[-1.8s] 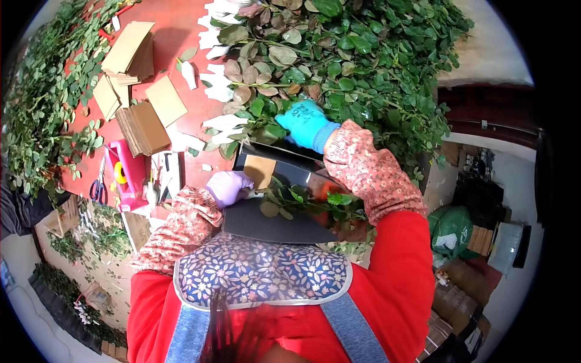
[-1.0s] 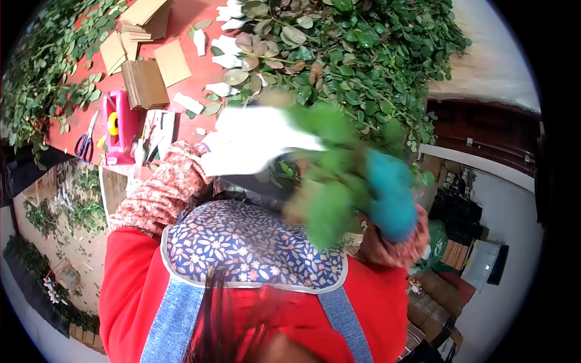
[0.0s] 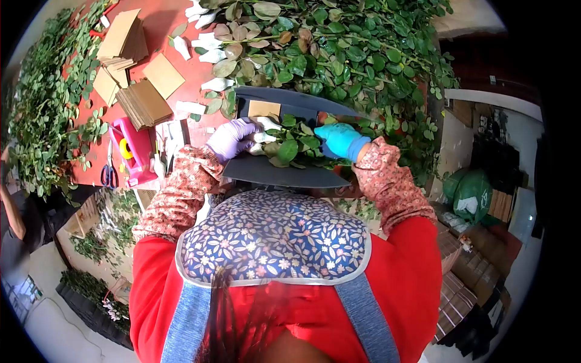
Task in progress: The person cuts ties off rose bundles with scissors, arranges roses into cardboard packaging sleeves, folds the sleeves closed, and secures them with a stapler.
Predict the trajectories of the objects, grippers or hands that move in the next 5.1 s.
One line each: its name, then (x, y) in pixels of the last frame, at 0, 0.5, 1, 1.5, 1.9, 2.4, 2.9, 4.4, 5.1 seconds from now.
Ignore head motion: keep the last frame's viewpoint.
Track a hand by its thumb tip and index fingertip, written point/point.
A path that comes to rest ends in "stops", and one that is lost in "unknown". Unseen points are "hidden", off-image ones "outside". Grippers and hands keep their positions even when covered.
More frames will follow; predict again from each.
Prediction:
leafy rose stem with white-netted bud: (304, 134) (340, 130) (295, 130) (310, 128) (310, 128) (310, 128) hidden hidden hidden
leafy rose stem with white-netted bud: (281, 82) (281, 82) (281, 82) (281, 82) (288, 86) (322, 34) (296, 134) (317, 130) (317, 130)
leafy rose stem with white-netted bud: hidden hidden hidden hidden (284, 62) (284, 62) (284, 62) (284, 62) (441, 26)
left hand: (254, 145)/(262, 129) (252, 143)/(257, 137) (255, 144)/(266, 133) (251, 142)/(267, 134) (250, 141)/(262, 132) (251, 143)/(261, 130) (241, 146)/(249, 132) (252, 124)/(265, 109) (253, 121)/(264, 109)
right hand: (323, 147)/(316, 133) (366, 147)/(359, 140) (317, 135)/(314, 127) (375, 125)/(364, 107) (311, 85)/(306, 81) (376, 52)/(368, 38) (349, 142)/(346, 134) (312, 57)/(307, 46) (452, 60)/(455, 34)

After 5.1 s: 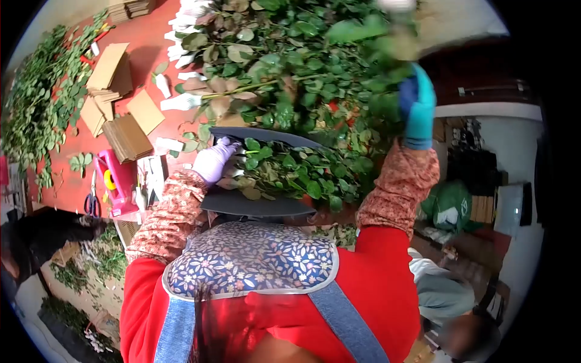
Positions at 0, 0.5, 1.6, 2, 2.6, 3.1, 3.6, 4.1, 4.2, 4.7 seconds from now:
leafy rose stem with white-netted bud: (392, 54) (273, 165) (260, 158) (252, 160) (257, 166) (258, 158) hidden hidden hidden hidden
bunch of white mesh bud nets: hidden hidden hidden hidden hidden (237, 156) (208, 144) (234, 147) (229, 147) (214, 165)
left hand: (227, 157)/(236, 146) (235, 154)/(239, 142) (234, 159)/(233, 148) (235, 169)/(241, 149) (240, 172)/(236, 163) (236, 166)/(235, 148) (211, 153)/(210, 144) (230, 144)/(227, 144) (220, 144)/(218, 144) (208, 162)/(213, 158)
right hand: (403, 84)/(406, 60) (310, 167)/(292, 155) (264, 159)/(259, 143) (265, 165)/(258, 150) (270, 163)/(263, 149) (268, 162)/(262, 147) (266, 162)/(263, 145) (266, 161)/(260, 145) (266, 159)/(260, 144) (265, 156)/(262, 143)

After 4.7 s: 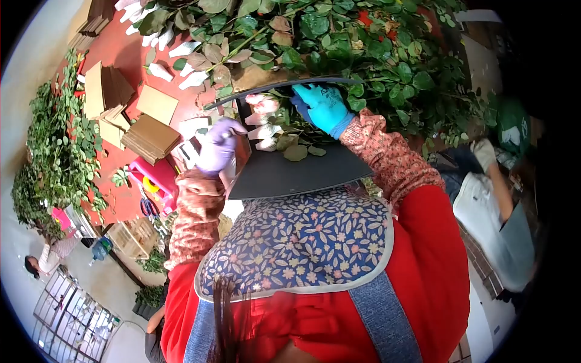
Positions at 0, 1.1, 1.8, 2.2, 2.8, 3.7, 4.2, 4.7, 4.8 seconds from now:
bunch of white mesh bud nets: (243, 132) (244, 120) (237, 121) hidden hidden hidden hidden (223, 166) (225, 188)
left hand: (236, 132)/(240, 126) (232, 127)/(236, 121) (235, 130)/(231, 117) (246, 148)/(237, 145) (270, 131)/(271, 128) (218, 225)/(215, 212) (260, 139)/(259, 136) (221, 173)/(221, 171) (222, 191)/(226, 191)
right hand: (301, 102)/(292, 88) (299, 104)/(293, 85) (300, 106)/(294, 87) (302, 112)/(291, 92) (294, 135)/(299, 128) (288, 154)/(280, 143) (296, 133)/(285, 132) unknown

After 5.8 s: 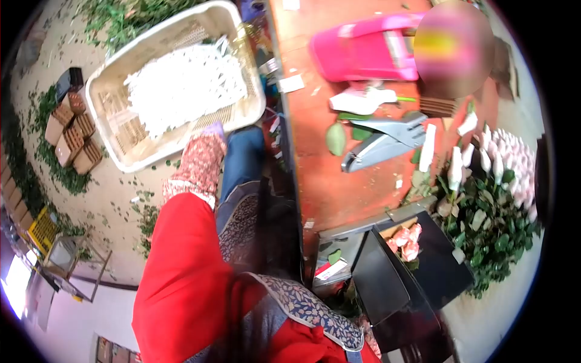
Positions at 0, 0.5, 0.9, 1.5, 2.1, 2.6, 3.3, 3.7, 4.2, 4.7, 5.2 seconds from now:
left hand: (221, 138)/(218, 127) (190, 215)/(182, 196) (197, 208)/(191, 193) (199, 184)/(191, 174) (413, 252)/(407, 254) (397, 269)/(400, 273) (395, 264)/(393, 272) (389, 266)/(387, 265) (396, 276)/(393, 273) (399, 268)/(402, 271) (395, 268)/(399, 264)

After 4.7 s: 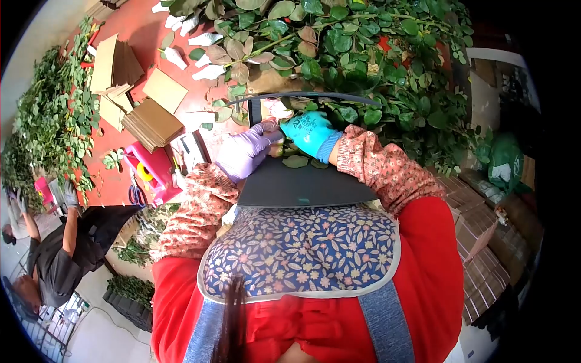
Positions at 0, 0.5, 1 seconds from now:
right hand: (297, 137)/(292, 129) (313, 117)/(303, 101) (298, 152)/(300, 140)

